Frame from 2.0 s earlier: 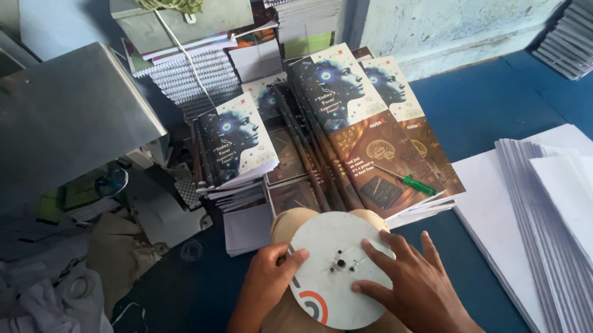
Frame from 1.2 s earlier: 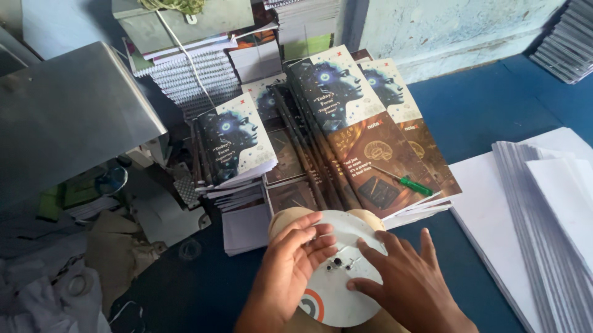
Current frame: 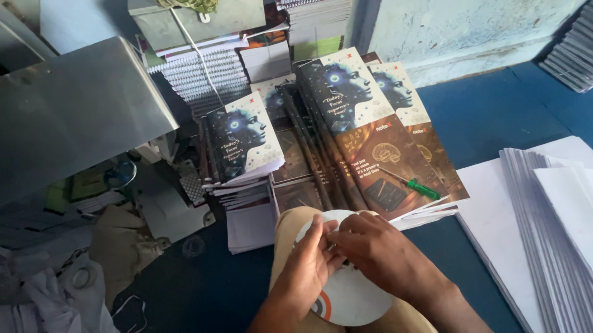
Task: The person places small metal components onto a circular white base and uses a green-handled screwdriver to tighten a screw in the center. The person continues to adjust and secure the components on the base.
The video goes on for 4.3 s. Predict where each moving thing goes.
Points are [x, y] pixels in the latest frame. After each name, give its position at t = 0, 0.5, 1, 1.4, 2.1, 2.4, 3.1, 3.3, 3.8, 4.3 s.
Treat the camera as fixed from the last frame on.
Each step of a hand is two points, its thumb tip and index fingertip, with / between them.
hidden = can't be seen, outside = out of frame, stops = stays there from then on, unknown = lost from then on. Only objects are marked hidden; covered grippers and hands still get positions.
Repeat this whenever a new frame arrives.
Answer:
green-free small metal screw: [332, 245] [332, 248] [352, 259] [348, 265] [335, 269] [333, 270] hidden hidden hidden hidden
left hand: [312, 220]/[338, 225] [314, 218]/[341, 226] [313, 218]/[340, 227] [316, 217]/[334, 221] [323, 249]/[296, 236] stops
right hand: [343, 252]/[329, 237] [345, 255]/[327, 227] [359, 269]/[353, 249] [357, 276]/[350, 263] [346, 274]/[341, 266] [339, 275]/[337, 266] [339, 276]/[332, 265] [339, 276]/[342, 275] stops

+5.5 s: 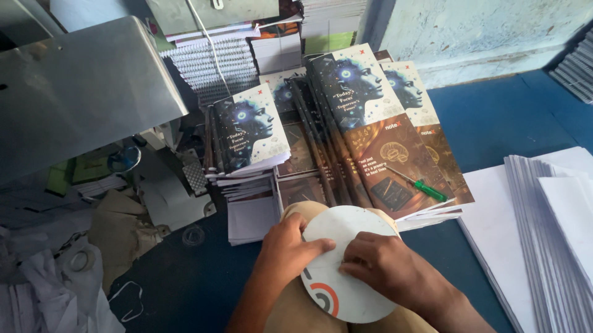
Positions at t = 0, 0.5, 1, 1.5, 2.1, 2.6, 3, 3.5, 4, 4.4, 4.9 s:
green-free small metal screw: hidden hidden [343, 261] [344, 261] [344, 261] hidden hidden hidden [348, 256] [389, 246] [391, 253]
left hand: [331, 246]/[305, 234] [331, 246]/[305, 237] [332, 245]/[307, 233] [332, 245]/[306, 234] [333, 245]/[306, 232] [333, 244]/[307, 240] [325, 242]/[311, 249] [318, 256]/[312, 269] [319, 255]/[308, 271] [318, 258]/[313, 268] [320, 263]/[314, 272]
right hand: [343, 271]/[346, 264] [349, 272]/[343, 262] [348, 272]/[335, 252] [346, 270]/[343, 260] [344, 273]/[337, 254] [349, 271]/[344, 264] [346, 272]/[343, 265] [346, 273]/[349, 268] [358, 268]/[349, 255] [393, 255]/[389, 239] [393, 262]/[388, 244]

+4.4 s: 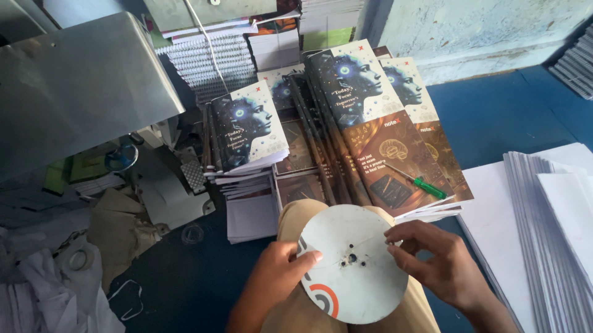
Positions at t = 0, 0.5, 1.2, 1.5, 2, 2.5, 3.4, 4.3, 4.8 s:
green-free small metal screw: [389, 244] [390, 251] [394, 254] [394, 256] [400, 253] [398, 252] [396, 255] [395, 258] [368, 262]
left hand: [318, 256]/[312, 266] [319, 261]/[313, 270] [321, 263]/[313, 273] [319, 265]/[315, 272] [320, 257]/[315, 269] [321, 251]/[322, 260] [319, 250]/[319, 259] stops
right hand: [392, 254]/[389, 238] [392, 260]/[388, 243] [396, 263]/[392, 248] [396, 267]/[393, 251] [399, 262]/[398, 246] [400, 262]/[398, 247] [401, 267]/[396, 249] [398, 265]/[393, 251] [382, 275]/[372, 260]

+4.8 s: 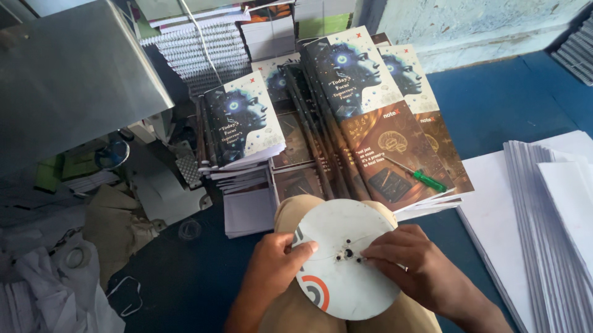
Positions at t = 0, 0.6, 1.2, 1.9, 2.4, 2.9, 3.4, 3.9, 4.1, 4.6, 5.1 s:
right hand: [377, 269]/[367, 254] [368, 270]/[357, 258] [366, 268]/[356, 260] [368, 268]/[359, 259] [364, 273]/[356, 259] [360, 274]/[353, 261] [365, 274]/[357, 258] [365, 271]/[357, 257] [362, 271]/[356, 257] [359, 268]/[361, 262] [359, 269]/[355, 262]

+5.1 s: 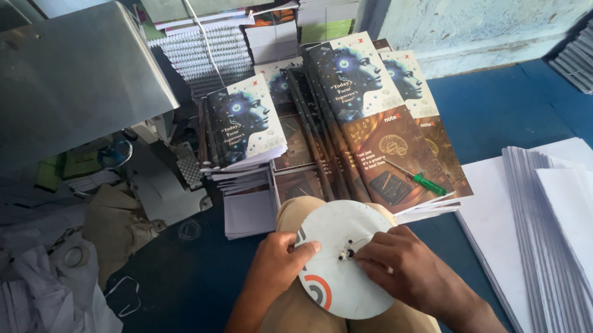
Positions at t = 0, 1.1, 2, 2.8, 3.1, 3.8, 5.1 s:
small metal screw: hidden hidden [335, 240] [347, 244] [361, 239] [356, 239] [348, 238]
left hand: [317, 246]/[306, 257] [317, 245]/[310, 251] [313, 215]/[339, 214] [327, 218]/[349, 220] [322, 220]/[345, 222] [322, 231]/[306, 214] [325, 236]/[303, 219]
right hand: [362, 269]/[358, 262] [358, 264]/[362, 263] [364, 253]/[360, 233] [352, 253]/[345, 235] [368, 247]/[367, 235] [363, 249]/[359, 234] [350, 248]/[347, 240]

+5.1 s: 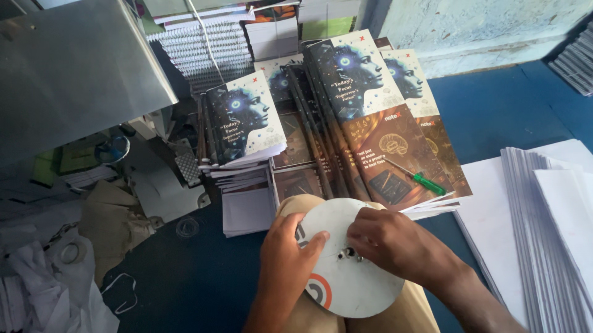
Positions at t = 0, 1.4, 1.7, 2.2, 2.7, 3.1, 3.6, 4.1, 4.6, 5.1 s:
right hand: [351, 247]/[348, 239] [354, 244]/[352, 237] [355, 245]/[352, 239] [357, 244]/[351, 237] [353, 244]/[351, 237] [353, 245]/[363, 242] [352, 244]/[349, 238] [350, 242]/[354, 234] stops

